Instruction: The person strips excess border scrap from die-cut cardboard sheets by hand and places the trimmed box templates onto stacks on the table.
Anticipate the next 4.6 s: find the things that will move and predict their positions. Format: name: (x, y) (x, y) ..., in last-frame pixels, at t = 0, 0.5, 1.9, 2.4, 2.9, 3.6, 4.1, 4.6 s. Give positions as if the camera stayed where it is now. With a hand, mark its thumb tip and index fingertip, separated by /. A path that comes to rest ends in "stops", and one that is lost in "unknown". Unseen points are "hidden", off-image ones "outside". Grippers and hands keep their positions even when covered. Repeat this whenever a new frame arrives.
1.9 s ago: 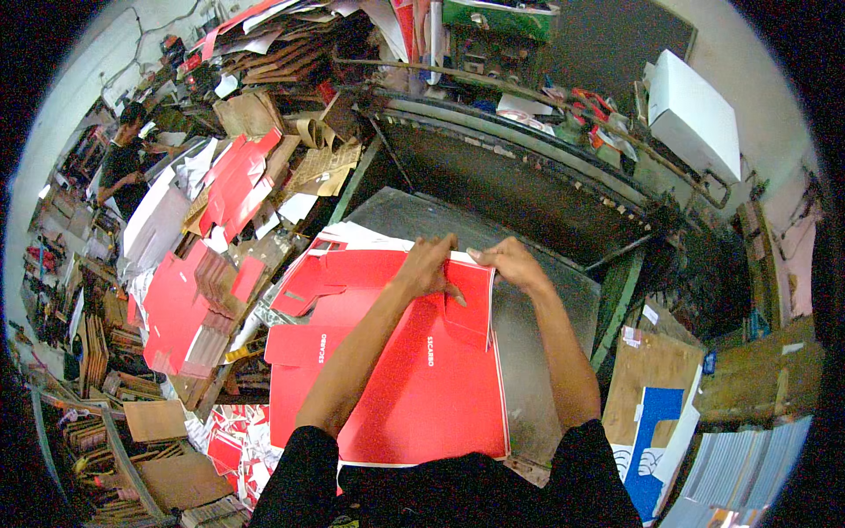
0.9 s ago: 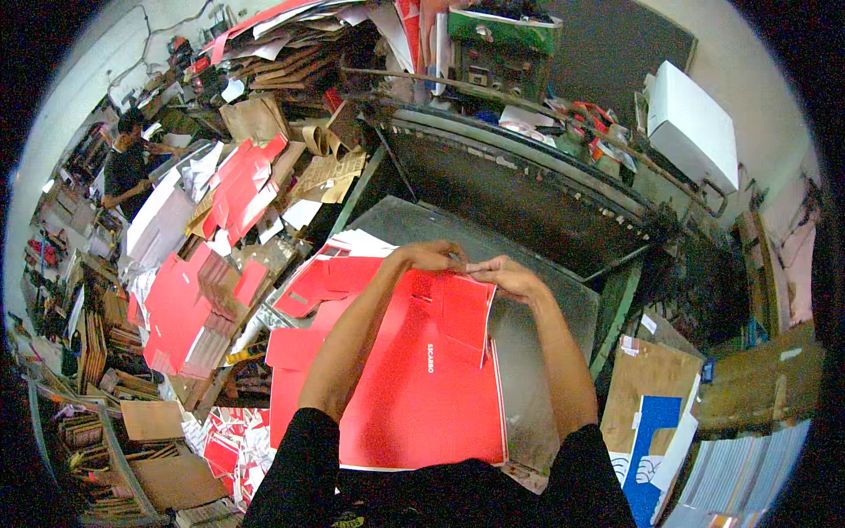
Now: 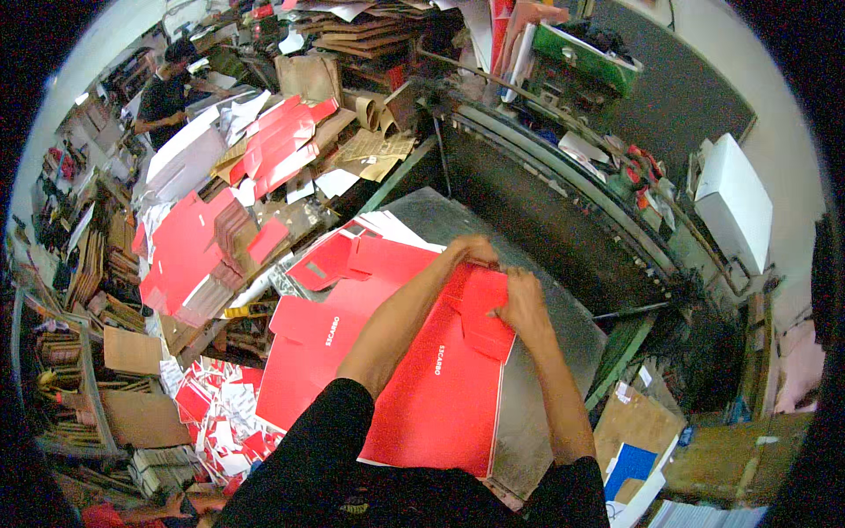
bunch of small red rectangular cutouts: (486, 314) (481, 310) (501, 306) (506, 311) (503, 316) (481, 311) (485, 322) (509, 318)
left hand: (494, 255)/(480, 257) (491, 259)/(485, 252) (506, 300)/(503, 286) (499, 310)/(498, 300) (491, 316)/(494, 309) (485, 290)/(481, 288) (491, 302)/(491, 288) (515, 301)/(509, 298)
right hand: (493, 308)/(508, 269) (480, 263)/(500, 262) (528, 280)/(518, 292) (528, 278)/(516, 286) (531, 278)/(518, 285) (506, 310)/(500, 306) (507, 303)/(501, 301) (526, 294)/(521, 292)

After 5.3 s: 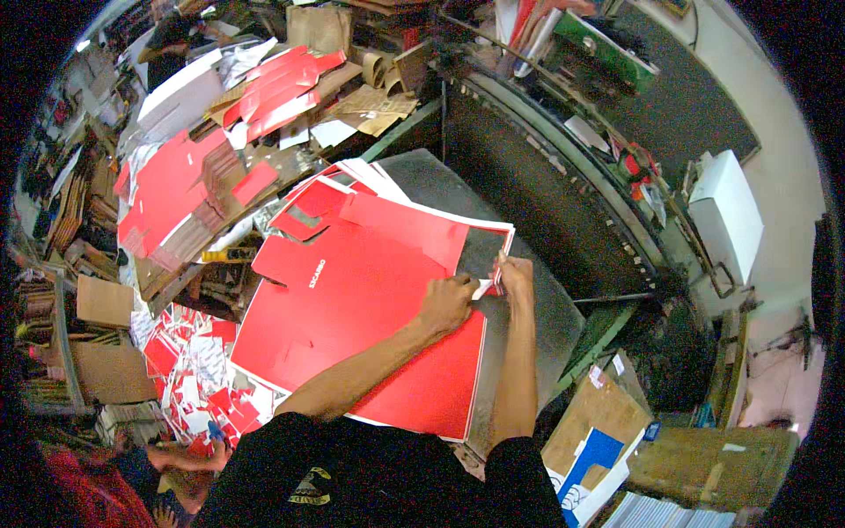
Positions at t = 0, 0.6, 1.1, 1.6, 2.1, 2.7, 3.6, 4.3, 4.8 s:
bunch of small red rectangular cutouts: (478, 288) (470, 278) (483, 288) (475, 282) (485, 290) (435, 283) (350, 271) (352, 273) (255, 175)
left hand: (467, 298)/(471, 290) (472, 268)/(461, 259) (469, 297)/(468, 291) (469, 289)/(467, 281) (483, 289)/(480, 280) (495, 276)/(484, 275) (349, 271)/(337, 266) (345, 292)/(326, 263) (247, 183)/(242, 189)
right hand: (497, 254)/(494, 267) (492, 271)/(484, 273) (494, 267)/(489, 271) (492, 257)/(486, 262) (494, 278)/(485, 275) (493, 258)/(503, 261) (372, 281)/(389, 255) (389, 285)/(399, 292) (374, 284)/(384, 285)

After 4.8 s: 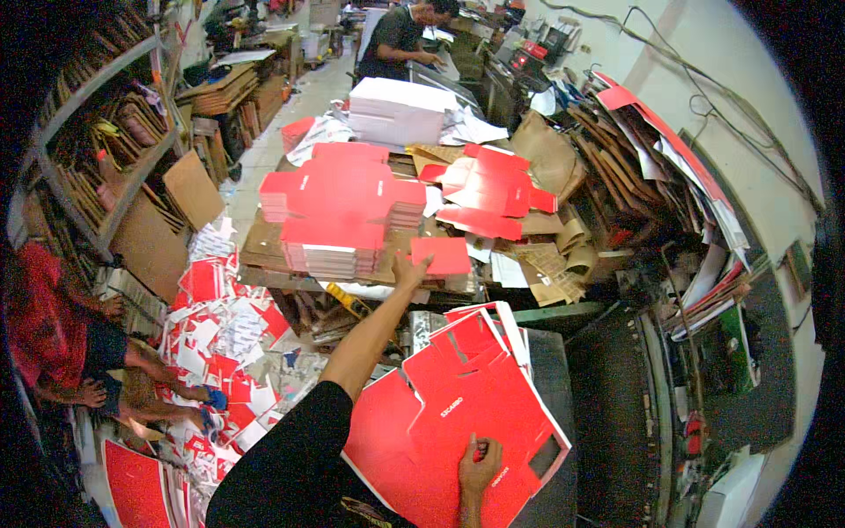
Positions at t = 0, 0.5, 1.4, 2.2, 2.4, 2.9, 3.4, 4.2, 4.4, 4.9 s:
stack of red die-cut box sheets: (456, 433) (456, 433) (459, 426) (460, 429) (472, 436) (482, 446) (482, 448) (475, 451) (474, 452) (468, 457)
bundle of red and white border scrap: hidden hidden hidden (592, 414) (606, 418) (617, 430) (611, 430) (601, 431) (600, 430) (594, 423)
left hand: (430, 257)/(418, 253) (437, 309)/(420, 291) (441, 366)/(416, 345) (419, 354)/(397, 321) (484, 386)/(487, 350) (570, 408)/(586, 372) (567, 407)/(581, 369) (558, 422)/(564, 384) (549, 416)/(563, 382) (536, 408)/(559, 401)
right hand: (475, 438)/(481, 443) (484, 445)/(486, 454) (543, 431)/(551, 429) (579, 407)/(562, 401) (579, 410)/(564, 412) (590, 427)/(573, 446) (584, 427)/(570, 424) (597, 430)/(592, 423) (606, 423)/(579, 442) (604, 411)/(584, 425)

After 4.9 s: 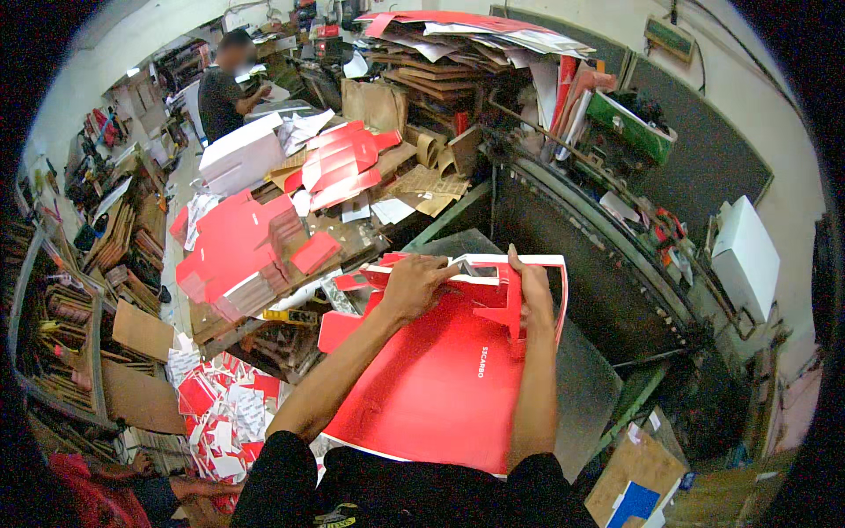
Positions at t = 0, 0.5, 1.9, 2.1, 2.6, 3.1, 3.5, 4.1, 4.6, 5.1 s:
stack of red die-cut box sheets: (429, 367) (427, 371) (424, 364) (438, 365) (454, 355) (422, 368) (406, 358) (409, 370) stops
bundle of red and white border scrap: (508, 264) (501, 263) (504, 272) (510, 270) (516, 279) (508, 276) (495, 269) (526, 248) (535, 82) (382, 308)
left hand: (443, 287)/(455, 268) (455, 289)/(458, 264) (432, 290)/(425, 268) (412, 286)/(408, 267) (447, 275)/(435, 254) (441, 303)/(428, 266) (372, 359)/(355, 334) (368, 359)/(352, 335) (439, 277)/(346, 194) (352, 324)/(319, 283)
right hand: (513, 249)/(506, 273) (526, 254)/(517, 286) (528, 283)/(534, 296) (555, 276)/(552, 288) (545, 322)/(564, 320) (534, 318)/(545, 297) (535, 301)/(544, 282) (564, 249)/(580, 225) (558, 142)/(589, 116) (460, 278)/(478, 216)

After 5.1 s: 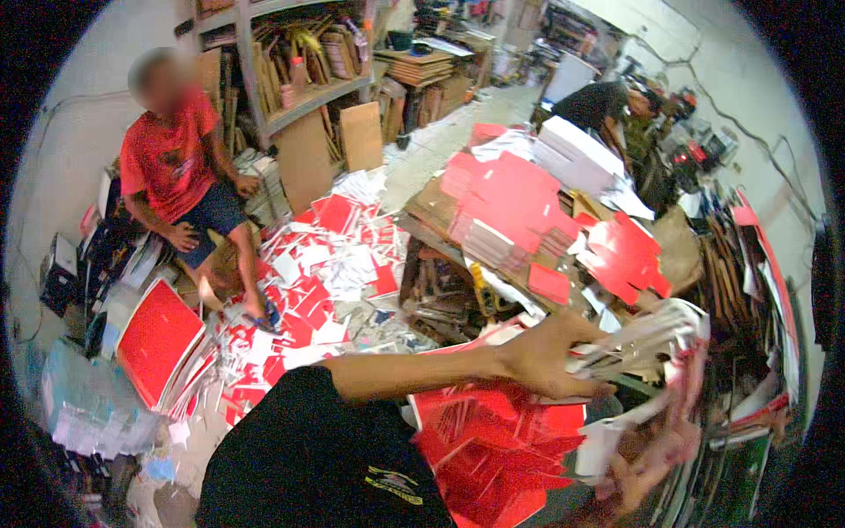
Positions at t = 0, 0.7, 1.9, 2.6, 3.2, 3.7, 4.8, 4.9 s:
stack of red die-cut box sheets: (449, 396) (449, 396) (528, 418) (504, 418) (547, 409) (698, 406) (673, 411) (659, 404)
bundle of red and white border scrap: (581, 403) (324, 280) hidden hidden hidden hidden hidden hidden
left hand: (593, 407)/(601, 354) (337, 227)/(328, 225) (432, 406)/(427, 396) (443, 429)/(447, 413) (470, 460)/(493, 422) (500, 360)/(510, 337) (638, 361)/(649, 332) (609, 349)/(616, 323)
right hand: (618, 441)/(664, 422) (365, 347)/(408, 311) (439, 382)/(443, 356) (521, 349)/(530, 341) (609, 388)/(628, 375) unknown

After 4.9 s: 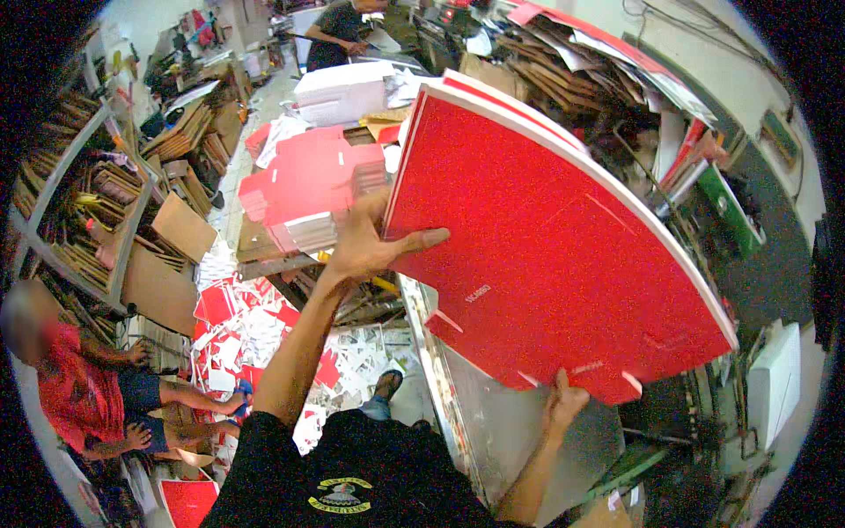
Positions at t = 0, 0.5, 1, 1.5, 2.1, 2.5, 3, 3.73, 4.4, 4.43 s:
stack of red die-cut box sheets: (548, 251) (558, 265) (558, 270) (556, 273) (477, 320) (468, 321) (466, 321) (476, 329) (486, 339) (486, 339)
left hand: (446, 241)/(438, 210) (442, 238)/(429, 198) (444, 245)/(432, 213) (450, 227)/(441, 209) (432, 251)/(418, 247) (422, 258)/(412, 251) (406, 265)/(402, 260) (407, 223)/(395, 206) (499, 296)/(499, 256) (498, 296)/(499, 257)
right hand: (556, 372)/(575, 363) (567, 379)/(589, 366) (562, 383)/(582, 370) (568, 395)/(575, 381) (503, 426)/(511, 419) (545, 283)/(567, 247) (513, 249)/(513, 251) (510, 234)/(516, 259) (542, 301)/(560, 279) (545, 302)/(560, 283)

